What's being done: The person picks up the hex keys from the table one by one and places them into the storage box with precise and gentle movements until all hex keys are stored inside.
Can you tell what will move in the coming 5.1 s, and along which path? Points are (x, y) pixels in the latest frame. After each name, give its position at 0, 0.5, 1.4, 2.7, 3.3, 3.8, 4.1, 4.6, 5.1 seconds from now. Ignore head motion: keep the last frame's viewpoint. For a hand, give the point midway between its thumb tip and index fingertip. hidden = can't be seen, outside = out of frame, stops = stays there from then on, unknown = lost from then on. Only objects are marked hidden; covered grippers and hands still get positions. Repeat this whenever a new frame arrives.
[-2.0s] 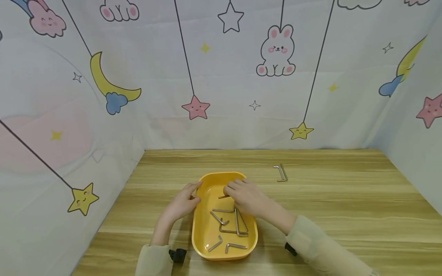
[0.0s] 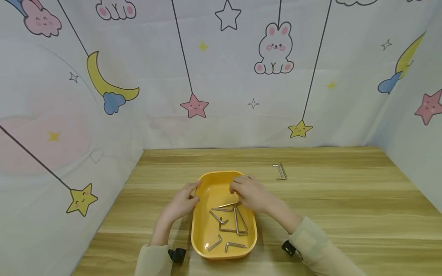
right hand: (231, 192) (236, 191) (252, 188) (268, 179) (271, 177) (272, 178) (272, 177) (272, 176) (278, 173)

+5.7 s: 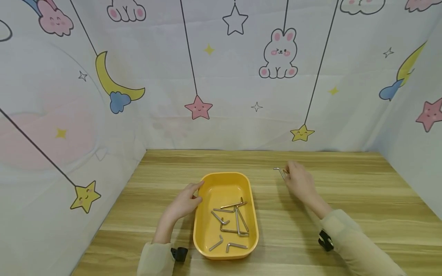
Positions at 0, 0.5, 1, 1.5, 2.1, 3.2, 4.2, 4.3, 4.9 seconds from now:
long metal hex key: hidden (289, 175) (284, 178) (277, 179) (261, 186) (237, 215) (230, 219) stops
right hand: (283, 173) (288, 171) (284, 170) (276, 169) (260, 174) (233, 203) (227, 202) (228, 202) (235, 198)

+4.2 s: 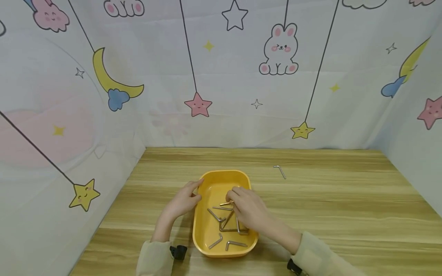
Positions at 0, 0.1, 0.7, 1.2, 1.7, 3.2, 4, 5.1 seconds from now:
right hand: (227, 200) (227, 200) (235, 197) (242, 195) (248, 194) (266, 182) (275, 172) (277, 173)

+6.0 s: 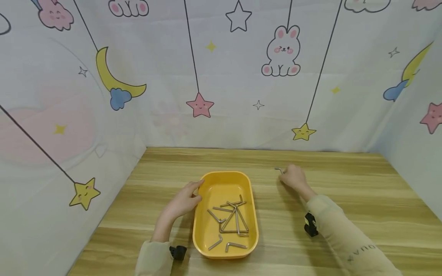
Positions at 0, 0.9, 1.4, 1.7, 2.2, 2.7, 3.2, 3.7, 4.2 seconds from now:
short metal hex key: (281, 171) (276, 171) (272, 169) (268, 170) (261, 178) (254, 176) (243, 181) (236, 188) (232, 192)
right hand: (280, 177) (275, 174) (272, 173) (268, 173) (260, 171) (254, 168) (241, 174) (231, 181) (226, 185)

